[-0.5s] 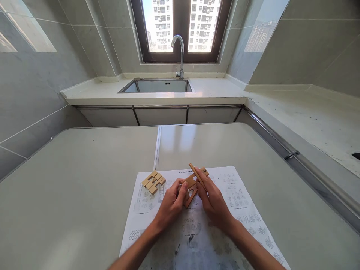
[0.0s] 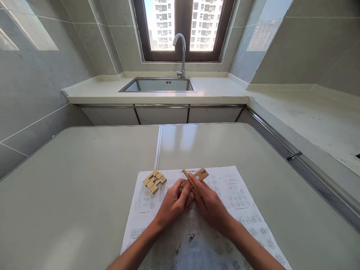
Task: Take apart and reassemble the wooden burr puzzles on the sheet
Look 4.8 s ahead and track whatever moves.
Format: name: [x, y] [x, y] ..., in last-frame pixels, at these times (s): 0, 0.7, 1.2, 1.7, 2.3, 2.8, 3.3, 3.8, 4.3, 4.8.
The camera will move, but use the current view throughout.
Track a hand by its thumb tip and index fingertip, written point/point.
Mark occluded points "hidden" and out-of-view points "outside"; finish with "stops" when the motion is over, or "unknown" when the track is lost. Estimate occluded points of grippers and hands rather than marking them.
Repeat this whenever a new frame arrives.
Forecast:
dark wooden flat-plank burr puzzle: [192, 179] [182, 173] [180, 174] [179, 171] [179, 171] [177, 171] [177, 171] [190, 176] stops
left hand: [192, 183]/[190, 195] [183, 176]/[185, 184] [185, 176]/[187, 181] [183, 175]/[187, 178] [181, 175]/[187, 177] [179, 173]/[187, 175] [178, 173]/[185, 178] [188, 180]/[192, 191] [190, 181]/[196, 188] [189, 182]/[194, 187]
right hand: [195, 192]/[189, 173] [192, 190]/[192, 177] [188, 203]/[190, 177] [202, 181]/[206, 165] [211, 172]/[205, 174] [212, 171]/[208, 172] [208, 173]/[201, 178] [203, 183]/[193, 179] [203, 185]/[193, 182] [204, 181]/[195, 180]

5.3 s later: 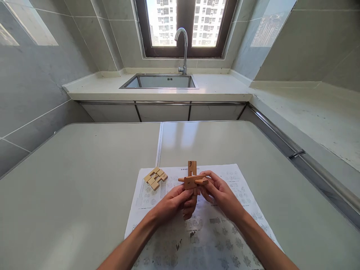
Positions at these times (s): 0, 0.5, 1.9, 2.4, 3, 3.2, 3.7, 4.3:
dark wooden flat-plank burr puzzle: [192, 180] [198, 187] [227, 162] stops
left hand: [196, 189]/[192, 202] [205, 198]/[206, 211] [201, 196]/[203, 197] [201, 198]/[202, 199] [201, 198]/[203, 199] [203, 199]/[203, 199] [191, 196]/[193, 197] [158, 185]/[149, 170]
right hand: [202, 178]/[198, 180] [199, 182]/[199, 182] [209, 171]/[210, 176] [197, 189]/[195, 190] [199, 191]/[195, 190] [199, 192]/[195, 190] [193, 189]/[192, 193] [192, 183]/[190, 187]

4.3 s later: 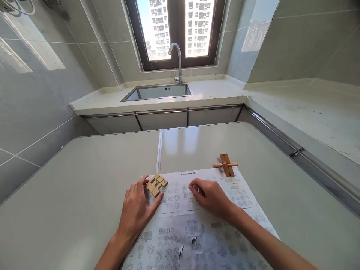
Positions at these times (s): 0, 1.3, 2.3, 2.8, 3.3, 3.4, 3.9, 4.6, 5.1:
light wooden block burr puzzle: [156, 184] [185, 192] [185, 181] [188, 180] [189, 183] stops
left hand: [159, 192]/[150, 177] [188, 206]/[179, 177] [188, 189]/[182, 170] [191, 193]/[185, 174] [194, 197]/[188, 176] [194, 198]/[189, 177] [193, 195]/[187, 176] [194, 196]/[188, 177] [195, 198]/[189, 179]
right hand: [192, 188]/[191, 193] [191, 192]/[190, 181] [202, 178]/[194, 172] [204, 168]/[193, 174] [203, 176]/[193, 177] [201, 178]/[189, 179] [196, 179]/[191, 183] [193, 185]/[191, 182] [193, 184]/[192, 181]

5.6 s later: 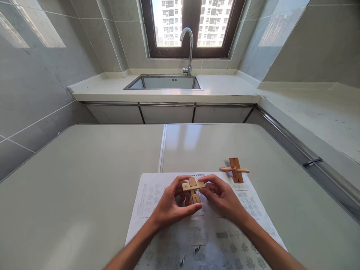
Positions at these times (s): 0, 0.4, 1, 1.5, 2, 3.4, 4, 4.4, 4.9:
light wooden block burr puzzle: [193, 187] [194, 187] [182, 175] [185, 179] [187, 179] [198, 194] [196, 193] [197, 188] [214, 168]
left hand: [202, 205]/[195, 182] [202, 206]/[195, 182] [190, 186]/[181, 170] [193, 191]/[184, 172] [195, 194]/[186, 174] [204, 214]/[201, 186] [201, 209]/[197, 183] [200, 204]/[195, 176] [196, 192]/[191, 180]
right hand: [200, 188]/[198, 184] [199, 187]/[198, 183] [193, 203]/[192, 181] [194, 203]/[194, 182] [203, 191]/[195, 179] [203, 203]/[192, 196] [203, 186]/[202, 195] [204, 182]/[206, 197] [216, 170]/[214, 173]

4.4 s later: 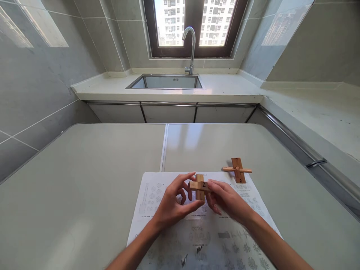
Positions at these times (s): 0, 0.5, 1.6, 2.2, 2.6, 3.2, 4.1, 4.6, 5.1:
light wooden block burr puzzle: [200, 187] [216, 167] [220, 170] stops
left hand: [202, 203]/[197, 175] [198, 191]/[193, 179] [200, 192]/[197, 201] [201, 194]/[196, 205] stops
right hand: [206, 181]/[208, 196] [218, 170]/[216, 172] [201, 187]/[203, 197] [197, 195]/[198, 202] [198, 195]/[199, 203] [198, 195]/[199, 203] [198, 196]/[201, 205] stops

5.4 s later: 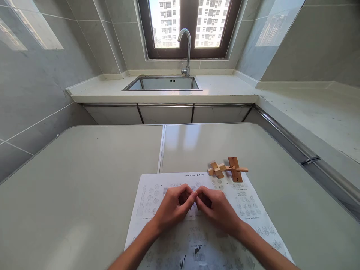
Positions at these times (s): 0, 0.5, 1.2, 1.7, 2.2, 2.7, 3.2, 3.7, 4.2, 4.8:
dark wooden flat-plank burr puzzle: [235, 170] [235, 170] [235, 170] [236, 168] [235, 166] [240, 165] [215, 185] [199, 206] [192, 195] [192, 196]
left hand: [198, 193]/[193, 206] [197, 194]/[192, 206] [198, 193]/[192, 205] [198, 193]/[192, 204] [197, 193]/[192, 205] [197, 194]/[191, 205] [199, 199]/[192, 190] [207, 247]/[204, 190] [204, 219]/[189, 179] [204, 220]/[189, 180]
right hand: [196, 197]/[200, 206] [196, 197]/[198, 205] [207, 182]/[214, 196] [235, 165]/[237, 185] [234, 164]/[237, 176] [233, 162]/[234, 177] [203, 192]/[206, 205] [194, 217]/[205, 226] [204, 188]/[213, 211] [203, 188]/[213, 210]

